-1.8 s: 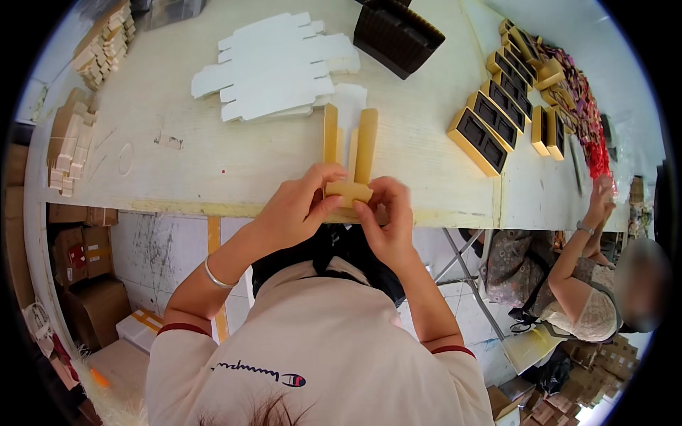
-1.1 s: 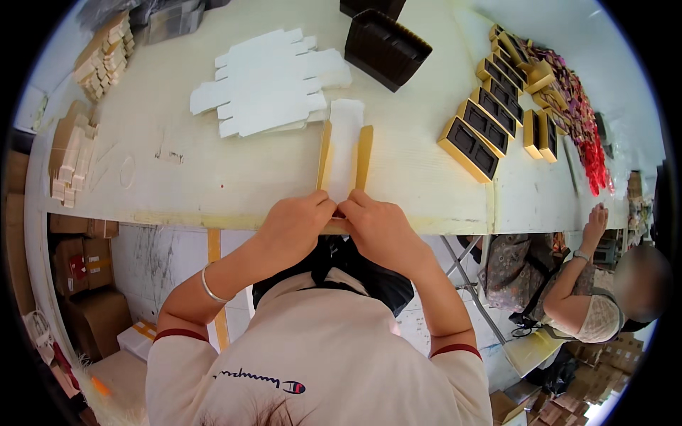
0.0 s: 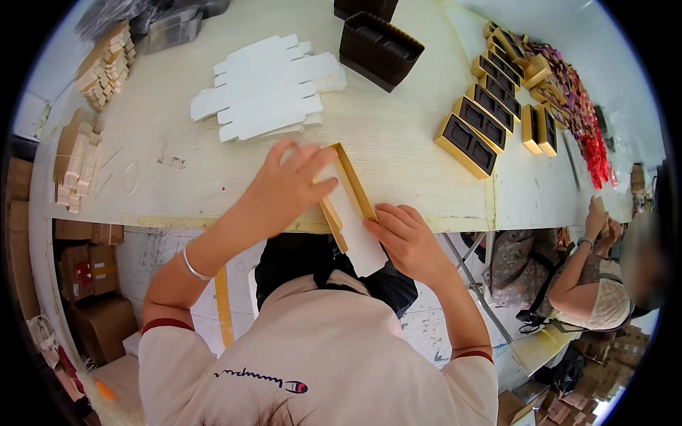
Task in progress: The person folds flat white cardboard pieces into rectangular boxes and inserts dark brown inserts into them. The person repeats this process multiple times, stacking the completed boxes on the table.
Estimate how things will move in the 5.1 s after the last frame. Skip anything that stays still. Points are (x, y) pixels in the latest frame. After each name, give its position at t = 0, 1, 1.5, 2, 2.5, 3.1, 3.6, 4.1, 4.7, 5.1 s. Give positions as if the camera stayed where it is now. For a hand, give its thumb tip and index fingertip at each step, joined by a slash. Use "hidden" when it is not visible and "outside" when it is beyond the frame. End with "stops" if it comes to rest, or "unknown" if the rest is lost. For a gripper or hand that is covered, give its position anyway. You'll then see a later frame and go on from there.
gold and white cardboard box: (345, 199) (338, 185) (339, 183) (343, 184) (345, 183) (344, 184) (344, 194) (338, 186) (354, 180) (345, 188)
dark brown plastic insert: (385, 39) (385, 39) (385, 39) (385, 39) (385, 39) (385, 39) (385, 39) (384, 34) (373, 179) (343, 177)
left hand: (307, 193)/(319, 188) (335, 236)/(336, 226) (339, 230)/(335, 224) (335, 233)/(344, 214) (336, 219)/(336, 193) (337, 247)/(343, 225) (334, 220)/(342, 168) (334, 215)/(328, 160) (329, 217)/(332, 153) (324, 210)/(327, 158)
right hand: (386, 239)/(369, 221) (359, 230)/(356, 221) (369, 246)/(351, 229) (363, 222)/(362, 216) (355, 216)/(362, 200) (365, 231)/(362, 229) (368, 227)/(375, 217) (401, 62)/(411, 63) (395, 142)/(392, 156) (376, 164)/(375, 145)

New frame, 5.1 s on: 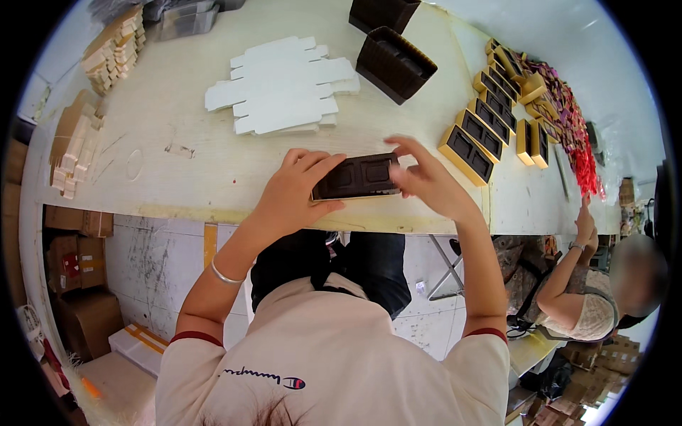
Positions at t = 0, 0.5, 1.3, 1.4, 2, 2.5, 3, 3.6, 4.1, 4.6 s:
gold and white cardboard box: (357, 187) (347, 197) (332, 184) (332, 183) (331, 185) (385, 199) (447, 158) (469, 134) (472, 141) (472, 141)
dark brown plastic insert: (356, 177) (349, 189) (333, 179) (333, 178) (331, 180) (386, 194) (450, 154) (471, 130) (475, 137) (475, 137)
gold and white cardboard box: (279, 85) (279, 85) (279, 85) (279, 85) (279, 85) (279, 85) (279, 83) (285, 78) (354, 193) (358, 191)
left hand: (334, 209)/(341, 158) (330, 218)/(343, 162) (330, 214)/(344, 170) (329, 210)/(347, 170) (343, 216)/(343, 169) (361, 183)/(368, 159) (276, 134)/(276, 117) (267, 119)/(266, 102) (336, 248)/(337, 241) (341, 244)/(347, 224)
right hand: (389, 166)/(386, 149) (378, 218)/(368, 177) (374, 209)/(354, 182) (366, 217)/(356, 182) (331, 228)/(337, 186) (392, 226)/(394, 197) (454, 180)/(460, 165) (464, 133)/(475, 101) (380, 246)/(376, 231) (376, 243)/(373, 225)

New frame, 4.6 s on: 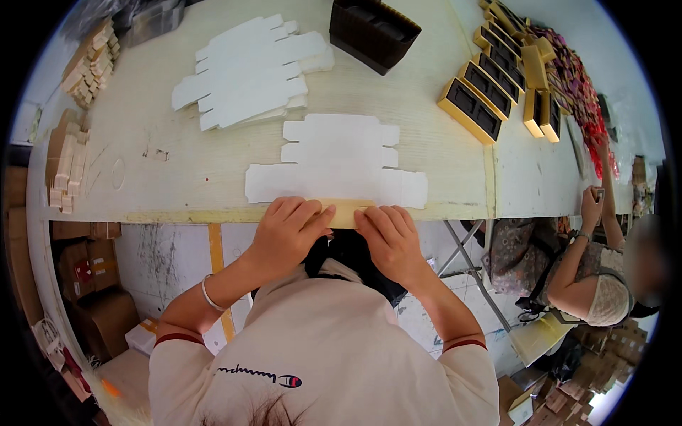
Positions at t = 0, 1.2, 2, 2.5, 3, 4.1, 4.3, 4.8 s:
gold and white cardboard box: (338, 176) (355, 186) (349, 185) (356, 177) (358, 173) (358, 158) stops
left hand: (326, 234)/(330, 213) (346, 153)/(355, 146) (340, 183)/(343, 177) (347, 206)/(339, 180) (335, 222)/(338, 201) (350, 206)/(355, 184) (348, 197)/(354, 171) (333, 209)/(336, 203)
right hand: (365, 231)/(359, 212) (389, 228)/(385, 216) (355, 217)/(358, 209) (361, 212)/(350, 201) (357, 223)/(369, 212) (365, 200)/(371, 197) (364, 200)/(367, 187) (368, 216)/(359, 206)

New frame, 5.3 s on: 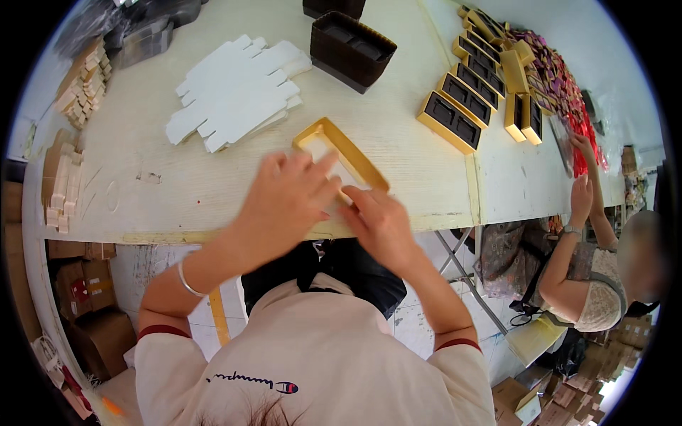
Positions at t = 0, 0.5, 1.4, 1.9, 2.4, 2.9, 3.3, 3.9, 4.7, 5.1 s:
gold and white cardboard box: (341, 167) (328, 168) (326, 177) (328, 178) (329, 178) (325, 188) (326, 184) (338, 183) (318, 195) (316, 192)
dark brown plastic insert: (354, 37) (354, 37) (354, 37) (354, 37) (354, 37) (354, 37) (351, 27) (343, 190) (317, 188) (315, 186)
left hand: (323, 200)/(329, 182) (314, 216)/(310, 203) (320, 221)/(319, 217) (319, 213)/(326, 189) (316, 227)/(314, 217) (307, 211)/(316, 159) (318, 227)/(308, 156) (321, 227)/(323, 159) (293, 217)/(318, 160) (298, 218)/(321, 158)
right hand: (345, 211)/(344, 199) (366, 216)/(350, 198) (351, 241)/(332, 207) (336, 211)/(339, 201) (346, 227)/(337, 220) (383, 79)/(381, 66) (374, 49)/(379, 51) (369, 157)/(374, 172) (360, 215)/(344, 181) (318, 250)/(319, 182)

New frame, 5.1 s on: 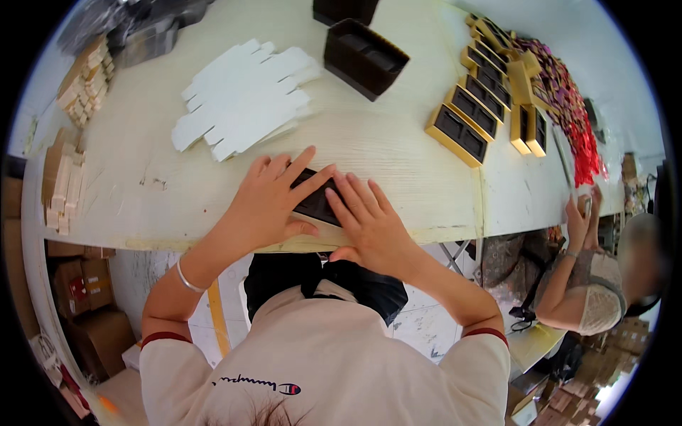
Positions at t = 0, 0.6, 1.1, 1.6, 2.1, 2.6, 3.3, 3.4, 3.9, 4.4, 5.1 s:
gold and white cardboard box: (324, 202) (447, 180) (455, 136) stops
dark brown plastic insert: (324, 197) (453, 177) (458, 131) stops
gold and white cardboard box: (244, 98) (238, 97) (257, 107) (330, 190) (333, 201) (337, 214) (330, 215) (332, 216) (333, 218) (339, 213) (338, 200)
left hand: (306, 228)/(330, 169) (260, 152)/(244, 116) (249, 164)/(250, 154) (323, 233)/(319, 227) (318, 256)/(319, 240) (326, 245)/(323, 225) (316, 194)/(330, 194) (318, 198)/(330, 199) (328, 221)/(329, 211) (324, 265)/(332, 211) (333, 248)/(333, 243)
right hand: (325, 261)/(328, 193) (464, 211)/(465, 182) (390, 185)/(386, 142) (358, 236)/(361, 227) (349, 252)/(348, 238) (333, 246)/(321, 217) (343, 228)/(344, 215) (340, 249)/(338, 233) (336, 235)/(339, 232) (347, 261)/(337, 243) (354, 258)/(353, 242)

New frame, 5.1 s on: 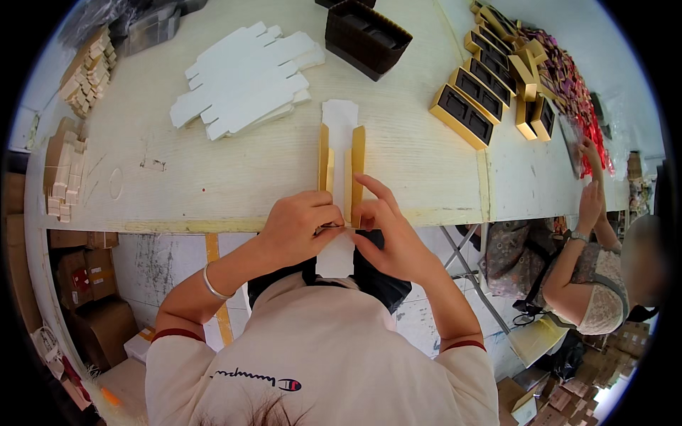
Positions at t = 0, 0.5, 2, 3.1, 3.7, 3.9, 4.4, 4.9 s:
gold and white cardboard box: (341, 179) (341, 175) (345, 172) (332, 180) (328, 178) (332, 176) (335, 171) (331, 191)
left hand: (335, 230)/(335, 224) (338, 248)/(349, 208) (328, 227)/(324, 224) (312, 228)/(316, 212) (332, 226)/(331, 222) (338, 228)/(338, 206) (327, 209)/(327, 200) (324, 227)/(337, 192)
right hand: (357, 240)/(356, 223) (353, 226)/(355, 213) (355, 229)/(353, 222) (349, 230)/(349, 216) (369, 247)/(354, 231) (357, 236)/(353, 223) (349, 219)/(340, 199) (375, 220)/(360, 222)

